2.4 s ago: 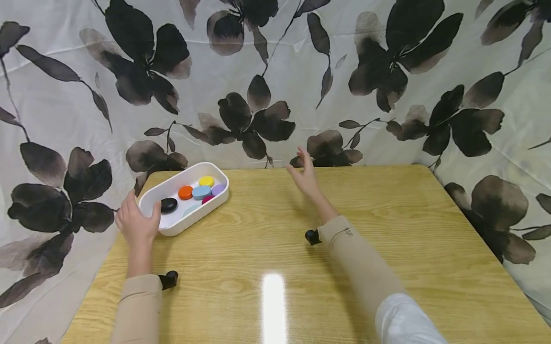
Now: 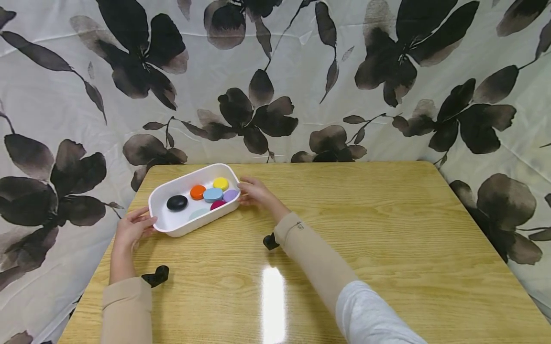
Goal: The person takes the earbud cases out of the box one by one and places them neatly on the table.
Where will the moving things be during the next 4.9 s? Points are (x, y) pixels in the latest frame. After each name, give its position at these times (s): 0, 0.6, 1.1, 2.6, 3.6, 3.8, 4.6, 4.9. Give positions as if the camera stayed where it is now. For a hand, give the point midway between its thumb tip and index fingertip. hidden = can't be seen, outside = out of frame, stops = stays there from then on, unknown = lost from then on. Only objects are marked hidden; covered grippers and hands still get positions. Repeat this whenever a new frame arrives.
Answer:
white plastic tray: (195, 200) (206, 207) (216, 215) (245, 241) (259, 251) stops
light blue earbud case: (213, 195) (223, 204) (234, 214) (264, 243) (277, 252) stops
mint green earbud case: (198, 213) (207, 222) (215, 232) (239, 263) (252, 274) stops
magenta earbud case: (218, 204) (227, 216) (236, 228) (263, 263) (276, 274) stops
orange earbud case: (198, 192) (209, 198) (221, 206) (251, 229) (262, 237) stops
black earbud case: (177, 203) (186, 208) (198, 212) (226, 232) (237, 240) stops
yellow earbud case: (220, 183) (232, 194) (245, 204) (277, 233) (290, 240) stops
lavender earbud case: (230, 195) (241, 207) (252, 220) (282, 257) (296, 267) stops
left hand: (158, 214) (166, 217) (176, 221) (203, 240) (216, 248) stops
right hand: (245, 182) (254, 194) (267, 208) (302, 247) (316, 257) (316, 257) (279, 244) (275, 252)

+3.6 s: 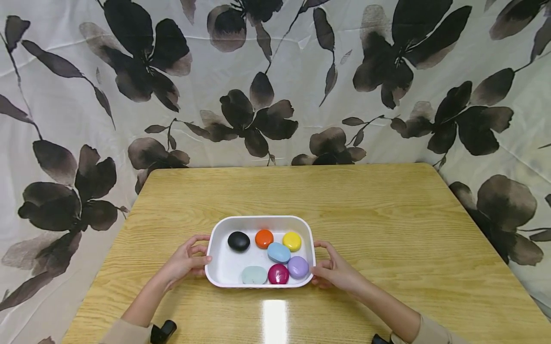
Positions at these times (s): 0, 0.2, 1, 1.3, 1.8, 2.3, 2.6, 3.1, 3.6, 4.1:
light blue earbud case: (279, 252) (279, 252) (279, 252) (275, 253) (273, 251) (273, 248) (284, 227) (320, 210) (328, 218) hidden
right hand: (318, 257) (318, 257) (280, 244) (276, 253) (274, 254) (275, 251) (282, 233) (322, 206) (332, 214) (333, 216)

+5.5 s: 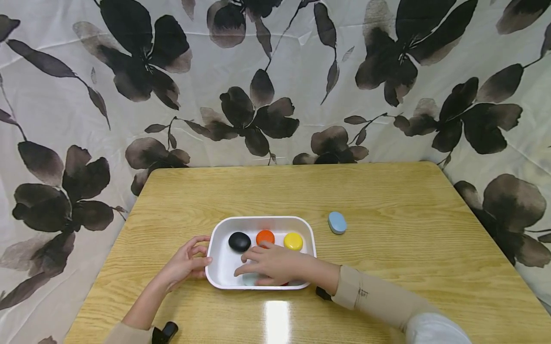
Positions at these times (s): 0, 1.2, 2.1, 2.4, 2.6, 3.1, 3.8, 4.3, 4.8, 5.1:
mint green earbud case: (251, 278) (251, 271) (289, 213) (333, 203) (351, 206) (356, 216) (362, 220) stops
right hand: (252, 281) (254, 273) (289, 218) (332, 202) (351, 203) (360, 213) (355, 209) (306, 230) (281, 275) (282, 283)

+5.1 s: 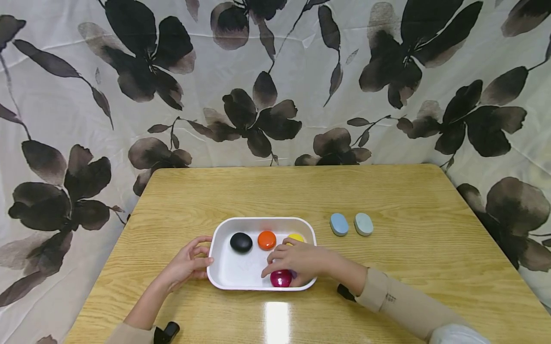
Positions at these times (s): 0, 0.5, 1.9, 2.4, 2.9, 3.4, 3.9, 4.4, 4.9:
magenta earbud case: (281, 278) (280, 276) (381, 217) (384, 225) stops
right hand: (282, 283) (281, 283) (383, 216) (386, 225) (378, 213) (321, 208) (270, 235) (266, 245) (267, 246)

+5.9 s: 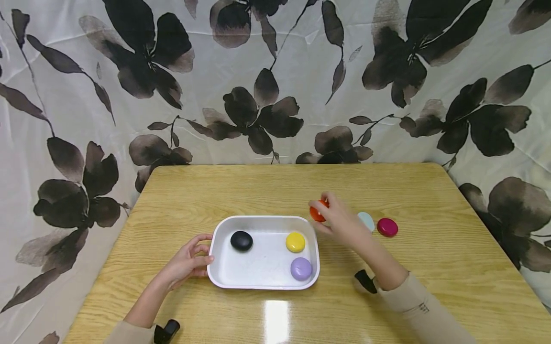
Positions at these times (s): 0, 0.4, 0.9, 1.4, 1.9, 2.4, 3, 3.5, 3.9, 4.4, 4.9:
orange earbud case: (319, 211) (377, 205) (417, 221) (412, 226) stops
black earbud case: (241, 241) (241, 241) (241, 241) (241, 241) (241, 241) (241, 241) (241, 241) (241, 241) (241, 241) (241, 239) (251, 251)
right hand: (319, 215) (378, 205) (419, 219) (415, 226) (411, 225) (360, 201) (268, 225) (252, 243) (246, 243) (247, 247) (254, 258)

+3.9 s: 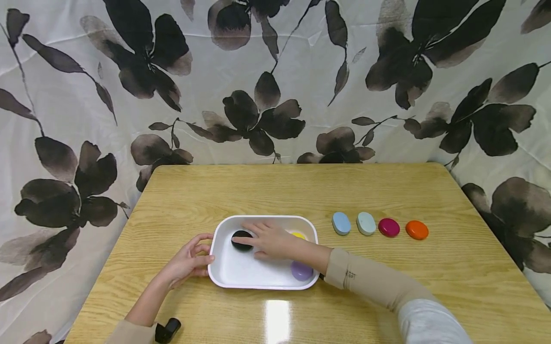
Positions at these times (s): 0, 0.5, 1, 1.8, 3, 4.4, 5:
black earbud case: (243, 241) (244, 243) (254, 255) (263, 260) (349, 249) hidden (350, 251)
right hand: (249, 249) (250, 253) (257, 264) (264, 268) (347, 251) (312, 257) (298, 278)

